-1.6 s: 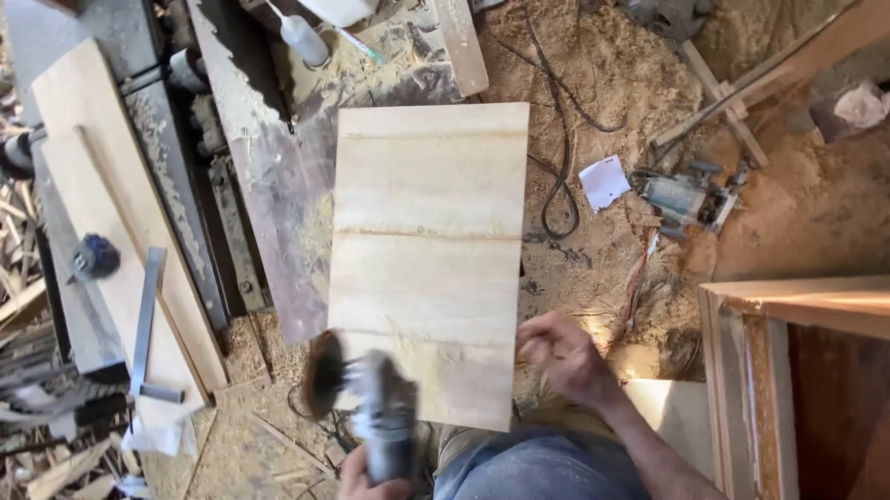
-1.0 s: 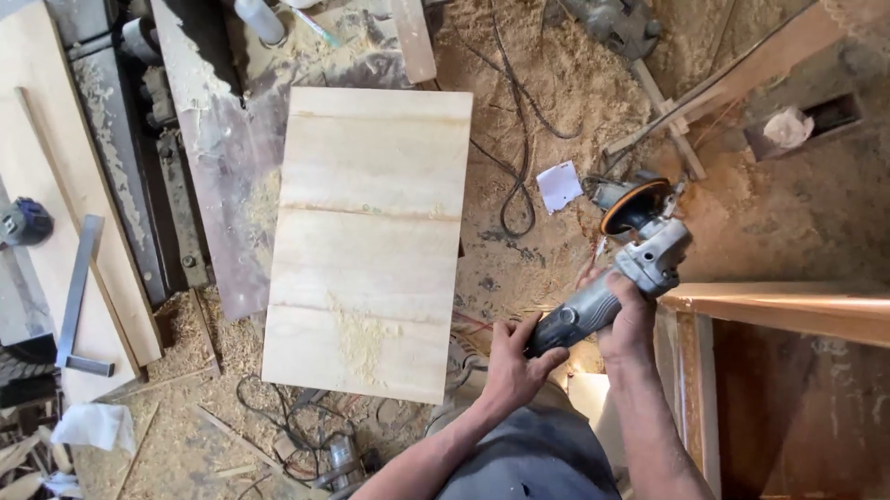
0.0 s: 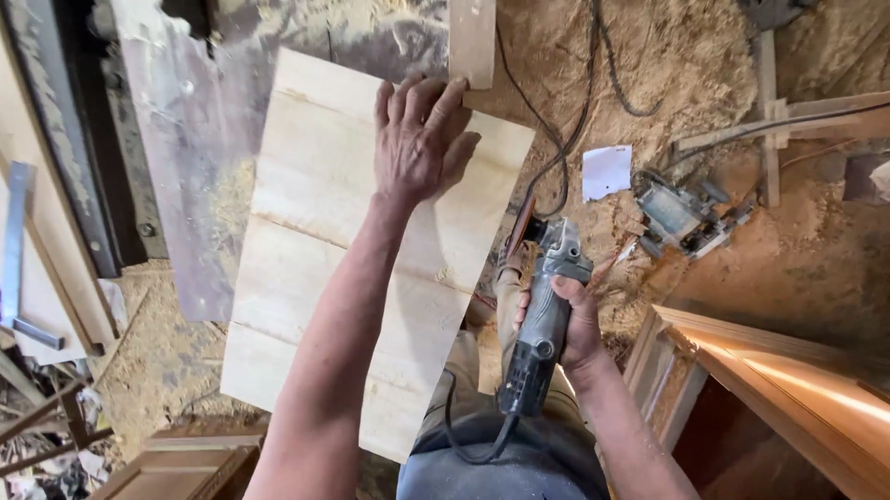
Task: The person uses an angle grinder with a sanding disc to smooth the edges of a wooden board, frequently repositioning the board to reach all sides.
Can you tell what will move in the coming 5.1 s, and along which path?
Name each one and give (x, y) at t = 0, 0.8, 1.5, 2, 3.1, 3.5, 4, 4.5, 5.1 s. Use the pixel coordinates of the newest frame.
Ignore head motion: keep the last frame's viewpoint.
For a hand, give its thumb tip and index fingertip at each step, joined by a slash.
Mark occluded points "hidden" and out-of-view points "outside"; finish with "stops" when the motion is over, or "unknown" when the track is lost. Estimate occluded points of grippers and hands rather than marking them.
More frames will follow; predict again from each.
angle grinder with sanding disc: (551, 299) (528, 305) (556, 245) (558, 237) (559, 237) (558, 241) (546, 271) (529, 308) (530, 296)
wide pale wooden board: (373, 257) (338, 233) (340, 216) (339, 212) (347, 207) (349, 207) (354, 209) (352, 219) (355, 216)
left hand: (477, 133)/(462, 78) (475, 131)/(459, 104) stops
right hand: (553, 284)/(529, 286) (535, 286)/(508, 293) (564, 223)/(533, 233) (565, 223)/(536, 231) (565, 228)/(535, 234) (565, 231)/(535, 236) (553, 258)/(525, 260) (536, 296)/(508, 297) (536, 285)/(509, 288)

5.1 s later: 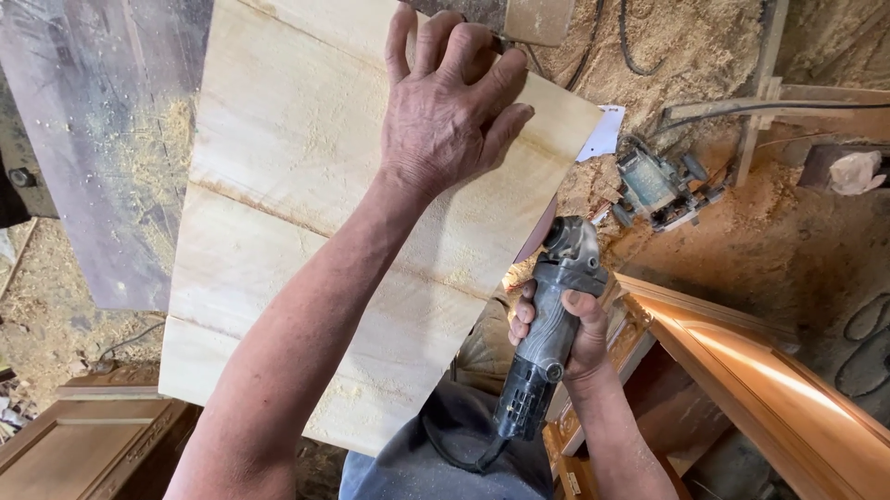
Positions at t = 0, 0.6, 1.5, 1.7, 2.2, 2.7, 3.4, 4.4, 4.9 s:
angle grinder with sanding disc: (555, 308) (580, 275) (603, 235) (613, 224) (588, 273) (547, 327) (523, 352) (578, 362) (538, 423)
left hand: (531, 101)/(515, 66) (531, 97)/(519, 61) (531, 93)/(516, 62) (531, 91)/(515, 60) (530, 97)/(516, 61) (524, 96)/(484, 107) (518, 105)/(505, 73) unknown
right hand: (567, 299)/(528, 293) (595, 264)/(553, 259) (616, 228)/(571, 224) (625, 220)/(582, 211) (596, 265)/(563, 244) (555, 318)/(521, 310) (532, 336)/(500, 330) (589, 355)/(556, 340) (542, 416)/(514, 401)

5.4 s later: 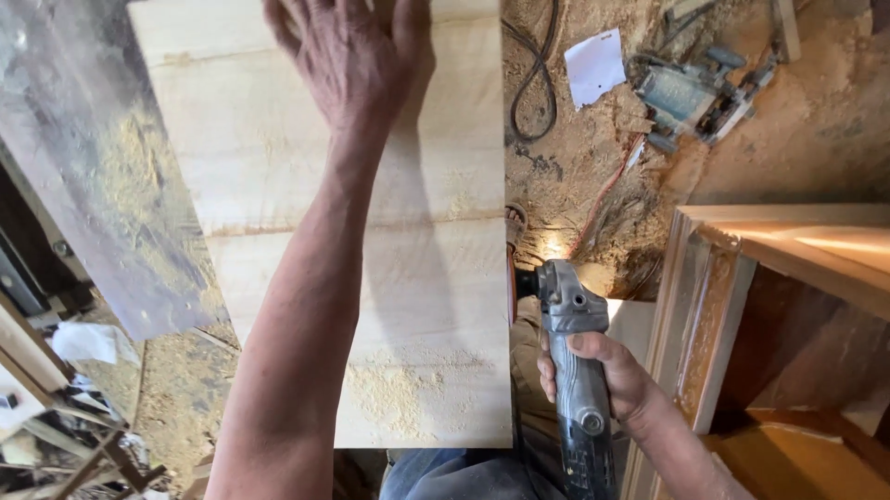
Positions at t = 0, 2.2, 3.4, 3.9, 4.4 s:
angle grinder with sanding disc: (577, 361) (642, 434) (812, 356) (593, 356) (335, 366)
wide pale wooden board: (355, 201) (356, 235) (278, 232) (287, 215) (287, 215)
left hand: outside (390, 147)/(351, 166) (320, 265)/(291, 255) (541, 474)/(523, 409) (406, 442)/(343, 437)
right hand: (571, 345)/(545, 345) (661, 422)/(623, 402) (818, 333)/(747, 311) (615, 403)/(546, 351) (333, 493)/(294, 457)

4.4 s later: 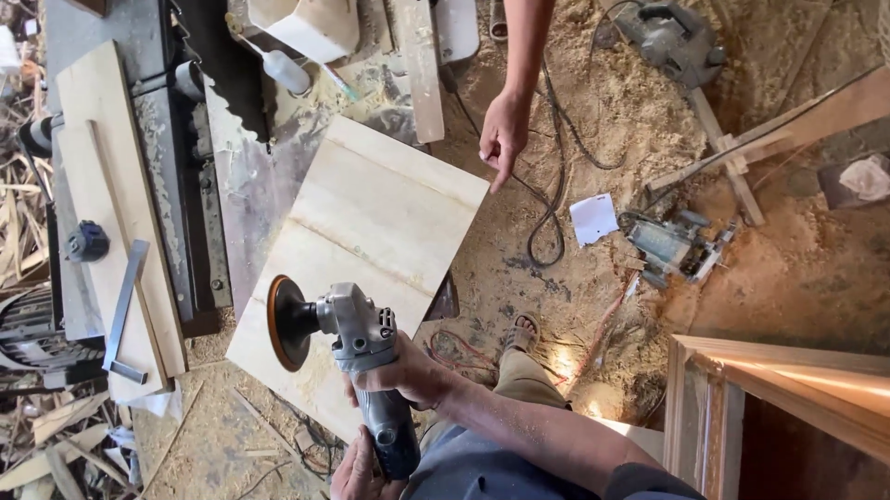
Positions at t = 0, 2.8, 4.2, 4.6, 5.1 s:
angle grinder with sanding disc: (369, 364) (230, 222) stops
wide pale wooden board: (362, 264) (362, 264) (270, 489) outside outside
left hand: (401, 455)/(360, 428) outside outside/(88, 493) outside outside
right hand: (362, 389)/(345, 376) (449, 364)/(453, 355) outside/(358, 489) outside/(364, 493) outside/(361, 482)

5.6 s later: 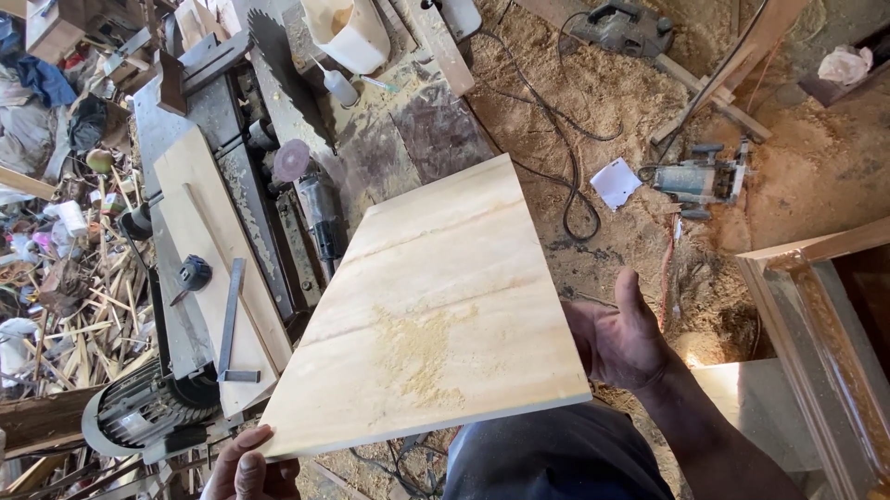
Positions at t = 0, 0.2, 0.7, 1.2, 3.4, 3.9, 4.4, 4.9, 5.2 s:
angle grinder with sanding disc: (317, 203) (317, 203) (317, 203) (317, 203) (444, 354) (638, 241) (697, 221) (658, 244) (640, 275)
wide pale wooden board: (438, 303) (437, 304) (441, 300) (443, 295) (446, 220) (446, 220) (446, 220) (461, 216) (459, 202)
left hand: (252, 452)/(263, 434) (253, 452)/(265, 434) (242, 446)/(257, 429) (224, 444)/(244, 423) (466, 406)/(464, 400) (626, 326)/(591, 296) (550, 285)/(544, 256) (431, 233)/(394, 232) (468, 169)/(430, 157)
right hand: (628, 273)/(526, 307) (629, 275)/(528, 309) (632, 270)/(521, 304) (632, 260)/(508, 296) (525, 275)/(538, 268) (639, 246)/(657, 231) (703, 225)/(696, 227) (658, 257)/(652, 271) (638, 287)/(630, 302)

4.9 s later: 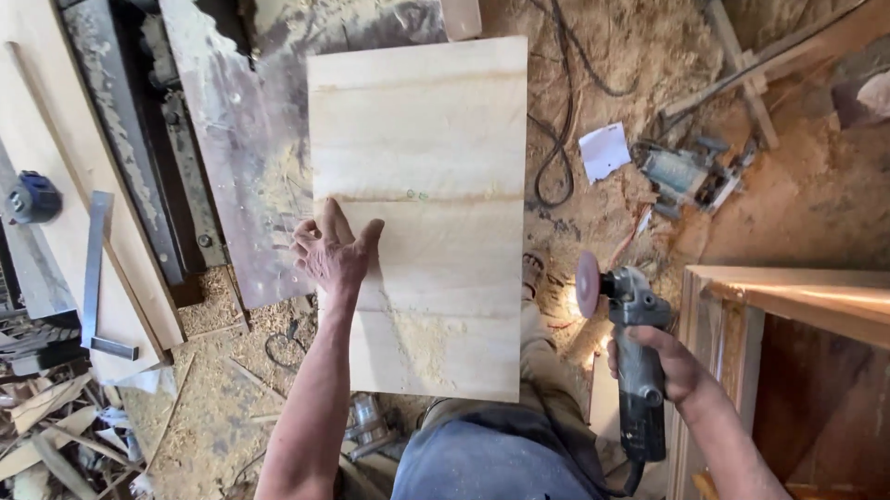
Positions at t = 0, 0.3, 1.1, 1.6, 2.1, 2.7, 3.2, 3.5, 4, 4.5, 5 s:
angle grinder with sanding disc: (637, 350) (606, 372) (570, 382) (575, 337) (573, 372) (574, 349) (575, 326) (575, 311) (576, 294) (579, 269) (582, 246)
wide pale wooden board: (420, 219) (420, 215) (424, 202) (422, 183) (421, 185) (419, 180) (417, 181) (417, 178) (417, 173) (419, 167) (419, 165)
left hand: (378, 223)/(331, 203) (443, 158)/(395, 120) (460, 155)/(411, 114) (462, 161)/(410, 119) (462, 162)/(410, 120) (461, 161)/(411, 121) (463, 163)/(413, 121) (463, 163)/(415, 121) (463, 165)/(416, 122) stops
right hand: (627, 336)/(614, 341) (593, 352)/(579, 358) (561, 377)/(549, 371) (564, 334)/(553, 328) (564, 371)/(558, 372) (564, 345)/(558, 346) (564, 318)/(553, 318) (563, 303)/(555, 303) (564, 282)/(557, 285) (569, 259)/(559, 265) (569, 232)/(559, 239)

